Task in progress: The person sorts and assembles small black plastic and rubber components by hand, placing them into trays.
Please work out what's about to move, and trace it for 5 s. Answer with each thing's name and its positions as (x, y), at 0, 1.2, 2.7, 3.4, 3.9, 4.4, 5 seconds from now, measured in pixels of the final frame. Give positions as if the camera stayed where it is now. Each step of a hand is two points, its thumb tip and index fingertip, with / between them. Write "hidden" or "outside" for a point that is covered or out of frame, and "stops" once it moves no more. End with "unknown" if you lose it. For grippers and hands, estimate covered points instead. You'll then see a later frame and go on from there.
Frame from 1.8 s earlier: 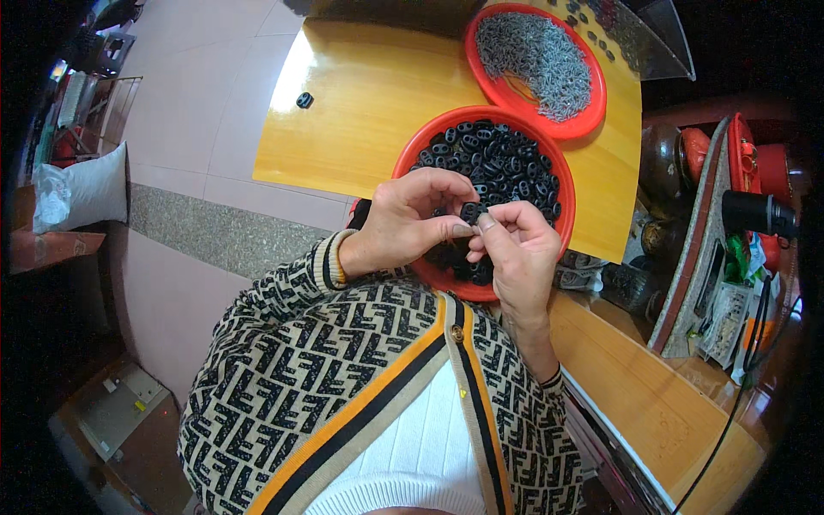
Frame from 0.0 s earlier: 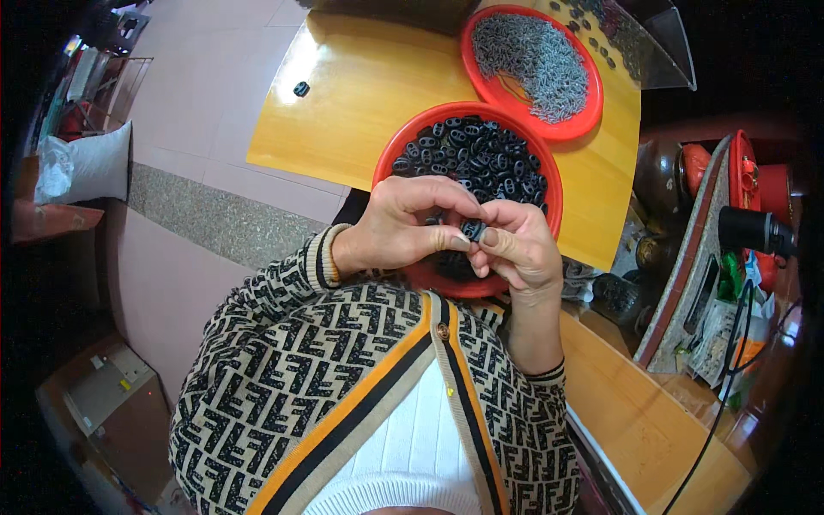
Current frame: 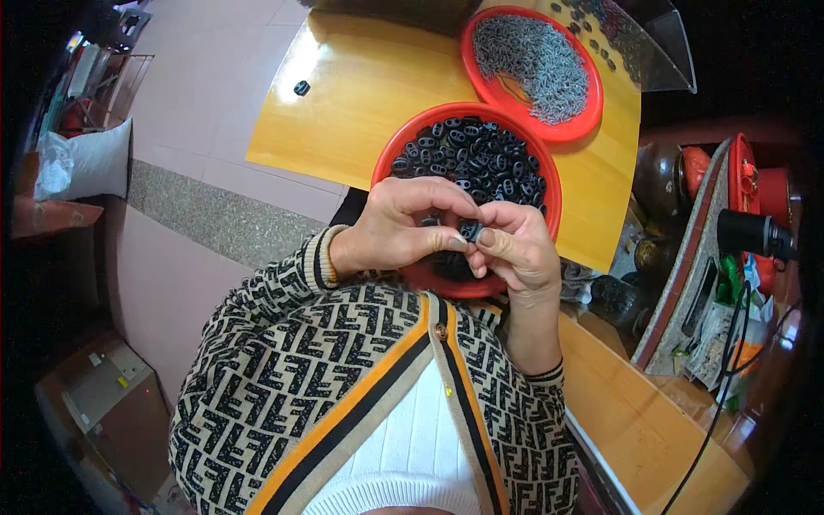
small black plastic insert: hidden hidden hidden (436, 225) (465, 207) (452, 208) (456, 211)
small metal spring: hidden hidden hidden (523, 82) (468, 173) (442, 206) (448, 211)
left hand: (464, 240)/(471, 215) (413, 178)/(419, 161) (503, 82)/(505, 79) (518, 82)/(523, 81) (455, 163)/(464, 159) (435, 204)/(452, 173) (445, 210)/(456, 185)
right hand: (485, 232)/(473, 226) (453, 202)/(456, 195) (428, 236)/(426, 222) (442, 223)/(430, 210) (465, 214)/(466, 190) (450, 218)/(458, 201) (455, 220)/(457, 210)

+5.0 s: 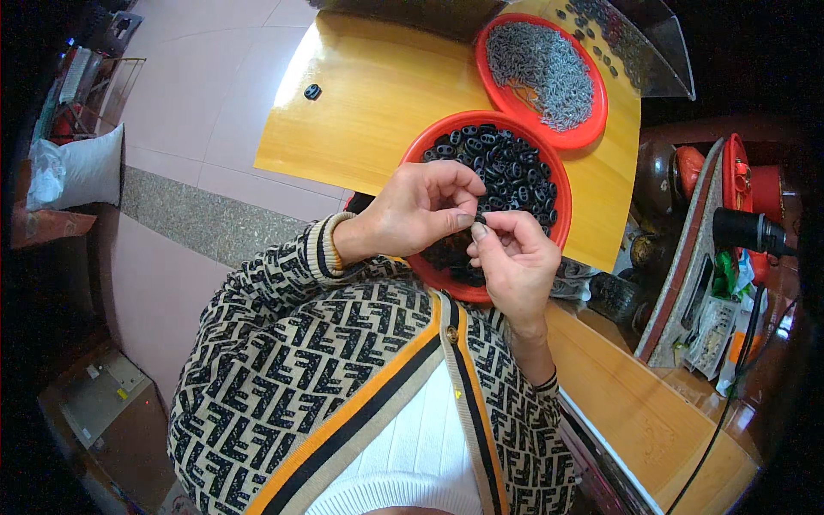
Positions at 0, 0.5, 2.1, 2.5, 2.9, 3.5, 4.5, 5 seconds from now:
small black plastic insert: (480, 219) (499, 222) (491, 209) (482, 212) (476, 211) (475, 223) (488, 211) hidden
black oval cord lock housing: hidden hidden (461, 201) (466, 211) (467, 209) (468, 217) (481, 208) hidden
left hand: (472, 219)/(481, 193) (466, 188)/(477, 162) (452, 210)/(471, 186) (456, 219)/(476, 197) (459, 217)/(474, 193) (462, 226)/(472, 206) (475, 219)/(485, 201) (431, 185)/(436, 163)
right hand: (480, 228)/(482, 218) (495, 229)/(499, 219) (489, 217)/(493, 208) (481, 220)/(484, 209) (476, 217)/(481, 210) (483, 224)/(470, 212) (491, 212)/(481, 214) (688, 74)/(673, 69)

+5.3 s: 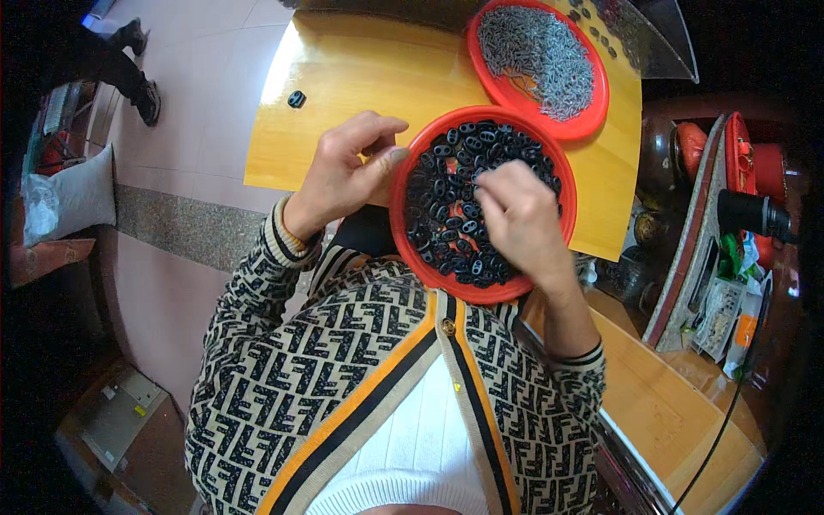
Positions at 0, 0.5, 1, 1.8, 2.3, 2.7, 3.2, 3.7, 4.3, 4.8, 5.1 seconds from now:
small black plastic insert: hidden hidden hidden hidden (470, 205) (445, 208) (449, 213) (483, 208) (477, 198) (481, 210) (486, 207)
small metal spring: hidden hidden hidden hidden hidden hidden hidden (507, 93) (454, 178) (458, 190) (456, 195)
left hand: (402, 153)/(400, 131) (392, 174)/(390, 150) (433, 206)/(458, 153) (428, 181)/(434, 156) (507, 74)/(504, 70) (503, 72)/(492, 69) (511, 79)/(505, 76) (502, 88)/(502, 89) (443, 178)/(449, 172) (445, 188)/(454, 180) (448, 193)/(450, 190)
right hand: (486, 192)/(486, 188) (501, 212)/(496, 207) (483, 211)/(479, 206) (476, 206)/(475, 192) (481, 212)/(482, 206) (458, 218)/(459, 214) (467, 222)/(458, 203) (489, 209)/(484, 196) (488, 202)/(479, 187) (492, 206)/(481, 198) (493, 203)/(484, 198)

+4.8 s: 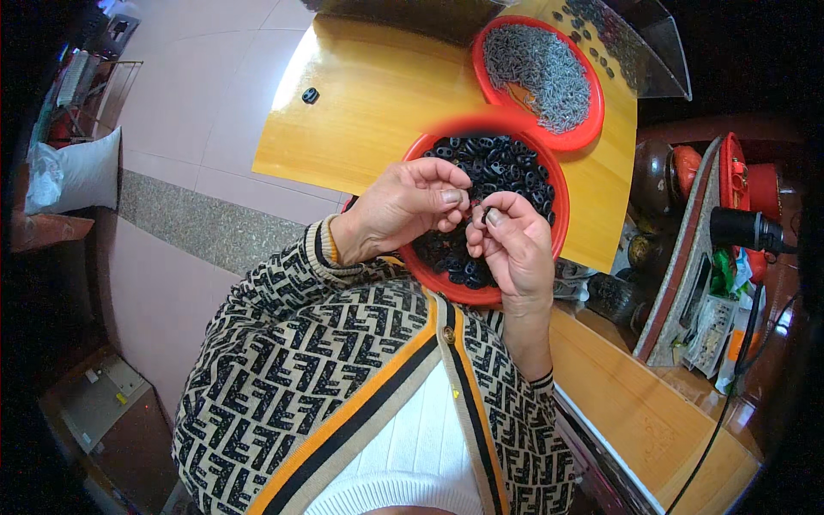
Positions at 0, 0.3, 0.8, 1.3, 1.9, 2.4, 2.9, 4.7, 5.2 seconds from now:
small black plastic insert: (487, 215) (491, 213) (482, 219) (502, 211) hidden hidden hidden (502, 187) (502, 183)
small metal spring: (466, 194) (464, 199) (465, 204) (469, 204) (487, 194) (531, 134) (521, 92) (495, 185) (497, 184)
left hand: (454, 192)/(463, 185) (457, 196)/(459, 194) (454, 201)/(457, 195) (458, 203)/(462, 194) (480, 197)/(484, 190) (521, 131)/(522, 145) (517, 86)/(512, 102) (489, 186)/(484, 168) (486, 182)/(485, 170)
right hand: (498, 211)/(487, 204) (499, 208)/(490, 204) (492, 218)/(487, 208) (508, 212)/(503, 195) (489, 201)/(488, 194) (533, 140)/(532, 143) (551, 105)/(549, 106) (508, 192)/(507, 179) (506, 188)/(505, 179)

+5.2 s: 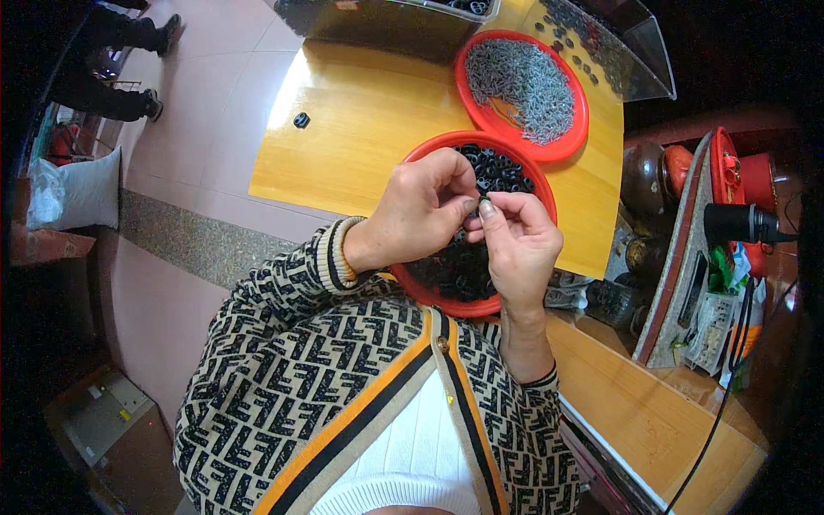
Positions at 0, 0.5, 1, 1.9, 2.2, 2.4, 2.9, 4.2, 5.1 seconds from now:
small black plastic insert: (484, 200) (490, 199) (516, 237) (492, 232) (479, 230) (471, 231) (464, 230) (457, 228) hidden
small metal spring: (479, 201) (483, 202) (484, 213) (484, 233) (471, 231) (463, 231) (454, 232) hidden hidden
black oval cord lock housing: hidden hidden hidden (444, 220) (440, 226) (437, 227) (438, 228) (448, 230) (449, 244)
left hand: (469, 199)/(467, 187) (473, 200)/(475, 175) (407, 222)/(413, 216) (439, 228)/(442, 214) (434, 228)/(441, 211) (432, 227)/(436, 209) (433, 236)/(438, 212) (444, 242)/(454, 221) (447, 255)/(461, 236)
right hand: (488, 204)/(487, 195) (496, 200)/(497, 193) (523, 236)/(522, 226) (501, 231)/(492, 224) (487, 228)/(482, 221) (476, 230)/(472, 223) (464, 233)/(466, 222) (464, 231)/(461, 223) (463, 241)/(452, 234)

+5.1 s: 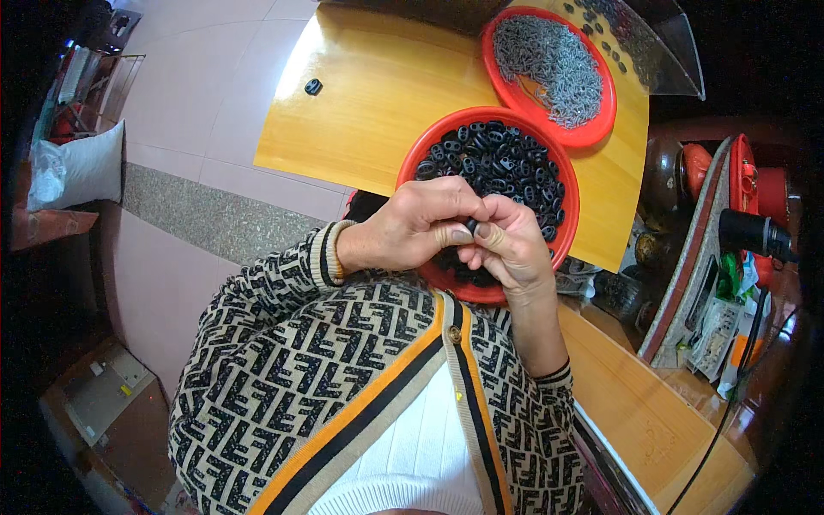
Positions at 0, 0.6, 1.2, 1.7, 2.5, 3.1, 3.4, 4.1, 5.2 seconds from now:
black oval cord lock housing: (471, 227) (478, 194) (492, 197) (494, 200) (486, 197) (481, 206) (484, 196) hidden hidden
left hand: (468, 238)/(485, 219) (470, 209)/(484, 187) (484, 206)/(500, 189) (486, 206)/(500, 191) (479, 204)/(491, 185) (475, 211)/(488, 195) (476, 201)/(488, 183) (398, 161)/(400, 143) (509, 72)/(511, 72)
right hand: (486, 224)/(474, 216) (492, 202)/(483, 197) (510, 201)/(500, 189) (510, 205)/(501, 195) (502, 200)/(491, 192) (497, 205)/(487, 200) (503, 196)/(491, 189) (553, 147)/(555, 141) (473, 219)/(465, 211)

